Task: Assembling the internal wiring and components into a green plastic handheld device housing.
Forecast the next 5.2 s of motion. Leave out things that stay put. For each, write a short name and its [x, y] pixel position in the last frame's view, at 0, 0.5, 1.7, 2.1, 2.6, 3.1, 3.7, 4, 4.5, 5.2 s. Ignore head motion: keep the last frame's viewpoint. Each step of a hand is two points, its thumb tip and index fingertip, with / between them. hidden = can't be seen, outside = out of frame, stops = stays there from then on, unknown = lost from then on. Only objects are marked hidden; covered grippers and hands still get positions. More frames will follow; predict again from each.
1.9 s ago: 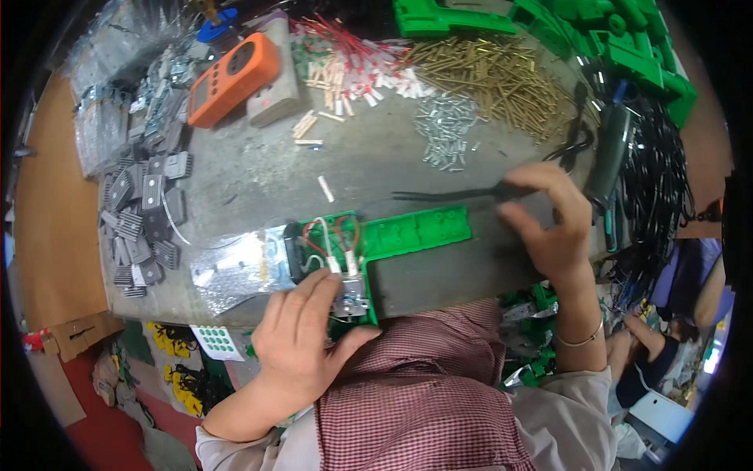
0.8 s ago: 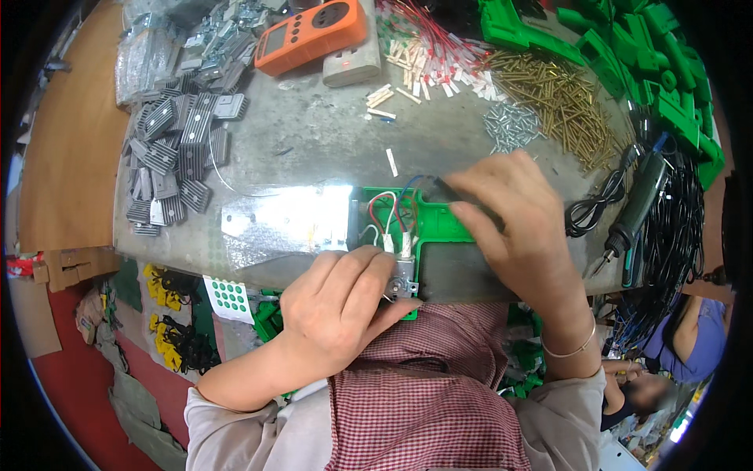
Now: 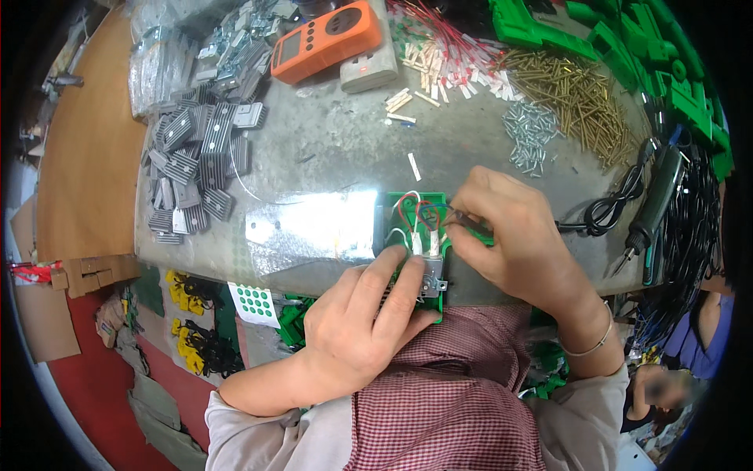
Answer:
left hand: [419, 312]/[416, 259] [404, 303]/[416, 245] [422, 288]/[424, 267] [420, 286]/[423, 270] [427, 297]/[424, 278] [421, 310]/[423, 291] [425, 306]/[425, 292] [417, 298]/[427, 282] [421, 294]/[434, 260] [404, 309]/[458, 228]
right hand: [455, 231]/[463, 216] [446, 227]/[454, 216] [448, 237]/[439, 211] [442, 235]/[431, 214] [446, 240]/[413, 199] [432, 261]/[410, 211] [434, 262]/[412, 212] [436, 255]/[418, 206] [462, 258]/[445, 217] [545, 243]/[546, 227]

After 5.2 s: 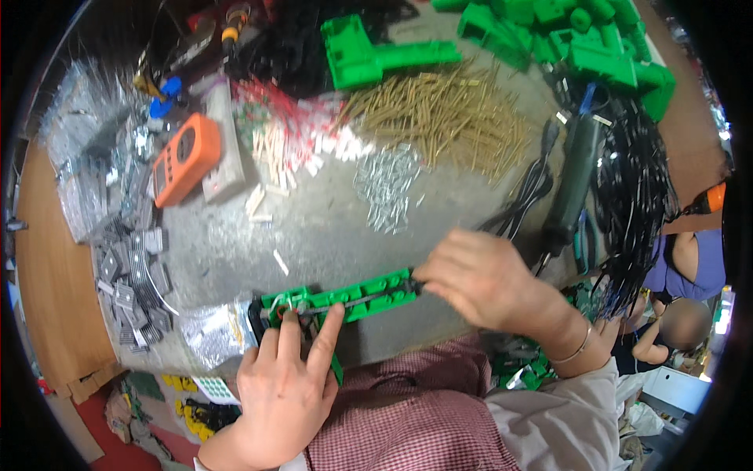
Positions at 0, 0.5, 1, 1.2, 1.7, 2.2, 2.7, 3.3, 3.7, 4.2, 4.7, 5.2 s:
green housing base with metal heating plate: [268, 318] [273, 315] [273, 317] [280, 312] [276, 322] [283, 315] [285, 311] [292, 313] [299, 313] [286, 313] [285, 311] [270, 322]
black power cord: [513, 217] [503, 232] stops
green housing cover: [369, 59] [376, 55] [510, 244] [490, 279] [365, 293] [334, 318] [328, 318] [333, 319] [345, 321] [334, 318] [319, 310] [308, 315]
left hand: [320, 377]/[337, 308] [324, 373]/[343, 309] [322, 357]/[334, 306] [329, 362]/[343, 303] [301, 391]/[289, 350] [321, 390]/[299, 354] [326, 387]/[301, 352] [325, 387]/[299, 355] [339, 399]/[307, 358] [326, 379]/[294, 355] [327, 365]/[297, 347] [314, 365]/[286, 351]
right hand: [435, 290]/[430, 277] [412, 58]/[397, 37] [429, 245]/[430, 213] [411, 262]/[416, 238] [364, 289]/[362, 253] [371, 313]/[348, 279] [365, 311]/[339, 279] [376, 309]/[340, 279] [383, 312]/[351, 279] [379, 351]/[369, 341] [341, 333]/[334, 272] [337, 363]/[334, 339]

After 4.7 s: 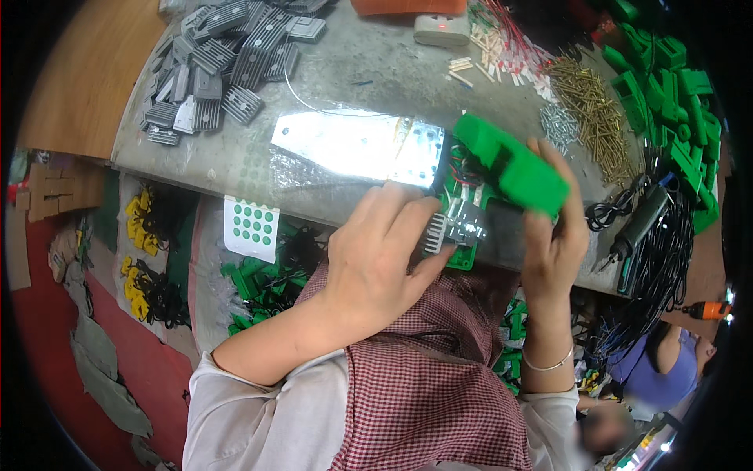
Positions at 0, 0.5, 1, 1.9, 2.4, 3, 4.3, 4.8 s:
green housing base with metal heating plate: [440, 162] [424, 162] [426, 161] [431, 162] [424, 159] [448, 170] [440, 164] [445, 162]
green housing cover: [515, 167] [479, 174] [481, 174] [491, 175] [477, 169] [629, 254] [488, 199] [476, 172]
left hand: [432, 248]/[434, 204] [421, 241]/[423, 202] [425, 244]/[434, 191] [439, 249]/[457, 207] [432, 248]/[444, 200] [422, 268]/[425, 206] [414, 267]/[437, 210] [417, 259]/[439, 209]
right hand: [502, 206]/[539, 146] [462, 244]/[495, 208] [441, 228]/[473, 215] [486, 246]/[493, 229] [524, 190]/[527, 144] [595, 229]/[594, 170] [513, 209]/[510, 161] [448, 268]/[447, 255]

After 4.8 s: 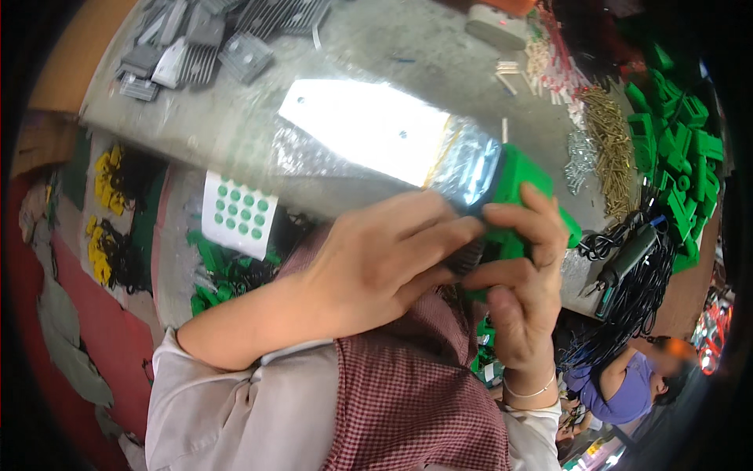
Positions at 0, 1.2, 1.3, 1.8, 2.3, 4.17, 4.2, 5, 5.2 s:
green housing base with metal heating plate: [485, 173] [472, 148] [454, 137] [379, 108] [382, 104] [478, 173] [480, 176] [372, 133] [376, 124]
green housing cover: [520, 194] [536, 221] [528, 217] [479, 193] [469, 184] [526, 217] [519, 222] [504, 212] [505, 214]
left hand: [432, 271]/[472, 225] [446, 283]/[507, 221] [447, 280]/[502, 216] [421, 288]/[468, 203] [431, 296]/[462, 195] [418, 202]/[458, 108] [422, 202]/[461, 111] [494, 177]/[493, 157] [492, 172]/[494, 156]
right hand: [475, 291]/[470, 275] [555, 235]/[559, 205] [547, 237]/[555, 210] [509, 272]/[507, 257] [485, 281]/[481, 257] [561, 206]/[583, 141] [515, 191]/[543, 125] [533, 181]/[525, 199] [534, 182]/[526, 197]

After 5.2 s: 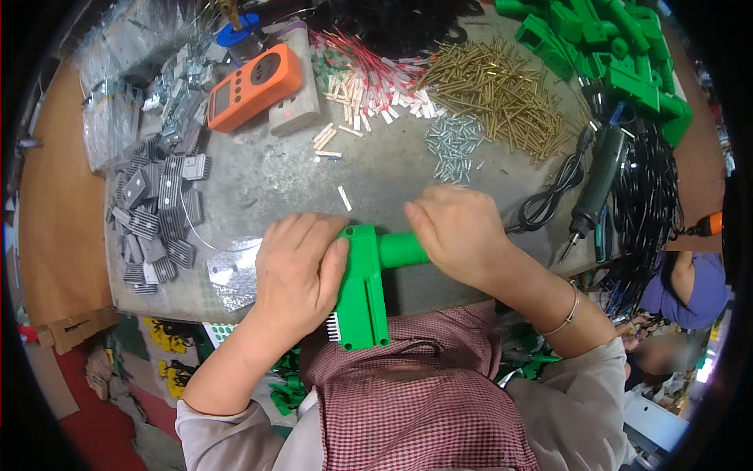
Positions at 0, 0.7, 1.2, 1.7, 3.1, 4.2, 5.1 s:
green housing base with metal heating plate: [247, 271] [309, 261] stops
small silver screw: hidden hidden [460, 221] hidden [453, 249] stops
small silver screw: hidden hidden hidden hidden [378, 346] [447, 238] [447, 233]
left hand: [343, 244]/[342, 227] [422, 161]/[428, 151] [322, 243]/[331, 229] [330, 236]/[345, 224] [351, 364]/[342, 348] [327, 335]/[314, 324] [311, 323]/[303, 313]
right hand: [407, 210]/[422, 219] [463, 152]/[463, 144] [481, 225]/[471, 215] [475, 251]/[460, 241] [390, 356]/[399, 345] [448, 267]/[463, 250] [468, 255]/[468, 246]

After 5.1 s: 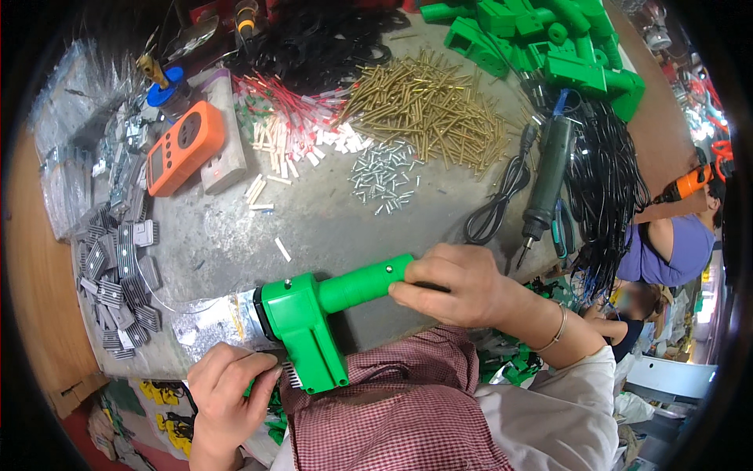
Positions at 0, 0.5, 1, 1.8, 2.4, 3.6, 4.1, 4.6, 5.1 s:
green housing base with metal heating plate: [258, 316] [258, 316] [258, 316] [258, 316] [215, 326] [258, 313] [274, 316] [291, 324] [285, 311]
green housing cover: [311, 316] [311, 316] [311, 316] [311, 316] [323, 320] [382, 275] [291, 298] [311, 304] [302, 295]
dark electric screwdriver: [548, 174] [548, 174] [548, 174] [548, 174] [548, 174] [574, 199] [493, 302] [443, 284] [462, 315]
long brass screw: hidden hidden [434, 121] [369, 266] [343, 318] hidden hidden hidden hidden
left hand: [276, 371]/[265, 364] [276, 365]/[271, 359] [283, 332]/[286, 323] [259, 295]/[256, 276] [312, 274]/[341, 255] [357, 303]/[361, 280] [368, 308]/[368, 268] stops
right hand: [417, 283]/[414, 276] [442, 137]/[451, 133] [431, 136]/[438, 127] [393, 288]/[392, 279] [372, 326]/[367, 319] [574, 214]/[566, 171] [596, 400]/[529, 237] [554, 405]/[540, 254] [572, 378]/[531, 249]

